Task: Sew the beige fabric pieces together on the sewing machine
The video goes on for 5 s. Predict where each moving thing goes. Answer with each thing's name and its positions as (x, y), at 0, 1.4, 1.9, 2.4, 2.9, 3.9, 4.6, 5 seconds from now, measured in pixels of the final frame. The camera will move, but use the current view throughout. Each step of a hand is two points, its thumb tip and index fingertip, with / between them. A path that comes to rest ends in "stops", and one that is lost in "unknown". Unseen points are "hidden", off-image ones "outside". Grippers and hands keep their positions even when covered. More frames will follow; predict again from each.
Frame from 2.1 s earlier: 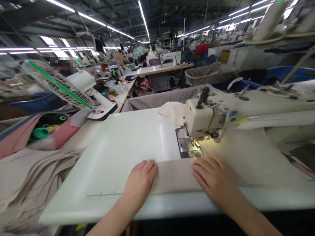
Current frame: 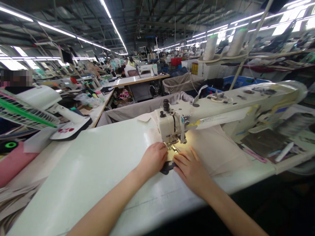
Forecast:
beige fabric piece: (158, 143) (151, 172) (151, 169) (148, 154) (147, 153) (161, 169) (150, 169) (149, 164)
left hand: (166, 153)/(166, 156) (174, 181)/(176, 174) (173, 176)/(175, 171) (168, 156)/(171, 154) (166, 155)/(170, 151) (141, 161)/(139, 162) (175, 167)/(178, 158) (171, 163)/(174, 158)
right hand: (175, 166)/(172, 163) (177, 170)/(173, 168) (177, 168)/(174, 166) (172, 158)/(171, 155) (173, 164)/(172, 160) (191, 173)/(178, 171) (187, 173)/(176, 173) (183, 167)/(175, 170)

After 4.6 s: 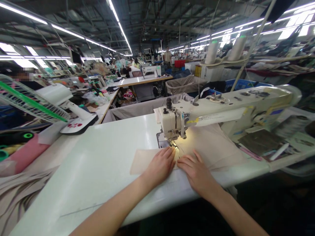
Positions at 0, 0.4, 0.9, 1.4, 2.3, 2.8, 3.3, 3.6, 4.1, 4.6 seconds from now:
beige fabric piece: (152, 161) (151, 157) (151, 156) (152, 155) (149, 143) (149, 143) (149, 142) (155, 156) (176, 178) (175, 177)
left hand: (174, 161)/(178, 153) (171, 157)/(174, 153) (171, 157)/(174, 152) (173, 166)/(175, 165) (167, 149)/(170, 146) (166, 150)/(170, 146) (167, 149)/(169, 145) (164, 150)/(168, 151) (169, 157)/(172, 155) (168, 156)/(172, 152)
right hand: (186, 166)/(175, 167) (182, 161)/(175, 164) (181, 162)/(174, 164) (182, 164)/(172, 161) (179, 159)/(171, 158) (180, 160)/(171, 158) (180, 160)/(171, 158) (179, 160)/(171, 158) (174, 164)/(172, 162) (173, 164)/(173, 162)

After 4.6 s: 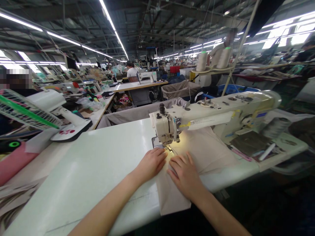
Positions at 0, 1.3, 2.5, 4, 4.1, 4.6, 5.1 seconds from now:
beige fabric piece: (170, 182) (166, 161) (143, 125) stops
beige fabric piece: hidden hidden (194, 152) (152, 176) stops
left hand: (164, 160)/(168, 157) (163, 161)/(167, 158) (183, 170)/(190, 155) (138, 178)/(136, 182) (137, 178)/(136, 181) (137, 181)/(136, 185) (138, 180)/(135, 186)
right hand: (169, 169)/(168, 167) (169, 162)/(166, 159) (198, 166)/(195, 168) (171, 172)/(168, 169) stops

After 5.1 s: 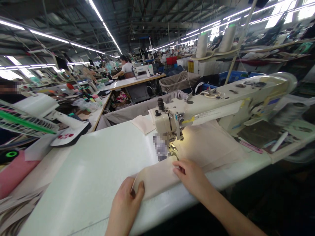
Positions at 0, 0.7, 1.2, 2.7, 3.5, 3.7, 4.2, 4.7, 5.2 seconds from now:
beige fabric piece: (157, 177) (157, 181) (158, 181) (161, 146) (158, 142) (156, 138) (145, 149) (148, 139) (153, 135)
left hand: (141, 183)/(140, 188) (132, 182)/(132, 182) (133, 183)/(137, 177) (162, 141)/(165, 135) (168, 157)/(172, 157) (166, 151)/(170, 150) (168, 160)/(168, 158) (164, 155)/(165, 147) (161, 148)/(164, 144)
right hand: (176, 169)/(172, 167) (173, 171)/(174, 170) (174, 171)/(174, 169) (172, 167)/(172, 162) (171, 162)/(169, 155) (170, 160)/(169, 154) (173, 165)/(170, 159) (175, 168)/(171, 165) (175, 168)/(172, 165)

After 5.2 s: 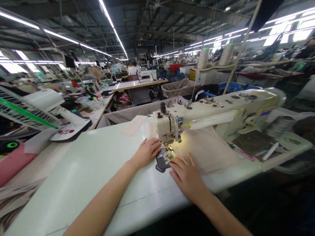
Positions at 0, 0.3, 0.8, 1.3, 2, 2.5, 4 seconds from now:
beige fabric piece: (153, 136) (150, 136) (146, 170) (147, 168) (148, 170) (147, 156) (156, 170)
left hand: (160, 149)/(163, 146) (157, 146)/(160, 145) (167, 163)/(169, 160) (167, 161)/(168, 159) (171, 175)/(173, 171) (166, 156)/(168, 157) (138, 160)/(137, 161)
right hand: (171, 169)/(169, 167) (172, 170)/(169, 167) (171, 169)/(168, 165) (172, 168)/(169, 163) (175, 172)/(171, 168) (169, 159)/(168, 158) (186, 170)/(174, 168)

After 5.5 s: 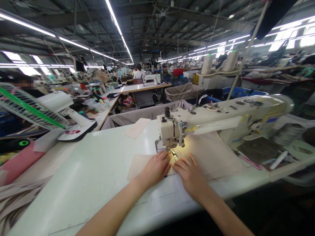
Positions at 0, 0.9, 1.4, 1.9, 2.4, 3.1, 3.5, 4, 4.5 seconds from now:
beige fabric piece: (150, 167) (149, 159) (147, 151) (172, 187) (172, 181) (169, 167) (154, 150) (146, 130) (146, 130)
left hand: (170, 165)/(172, 162) (171, 169)/(171, 172) (167, 159)/(170, 158) (171, 178)/(173, 178) (169, 172)/(173, 171) (166, 164)/(169, 162) (159, 170)/(163, 163) (176, 173)/(177, 174) (190, 168)/(193, 167)
right hand: (180, 170)/(172, 170) (179, 167)/(170, 167) (179, 167)/(170, 165) (177, 174)/(174, 173) (176, 170)/(172, 170) (183, 162)/(176, 160) (209, 178)/(194, 169) (199, 171)/(197, 173) (198, 175)/(196, 173)

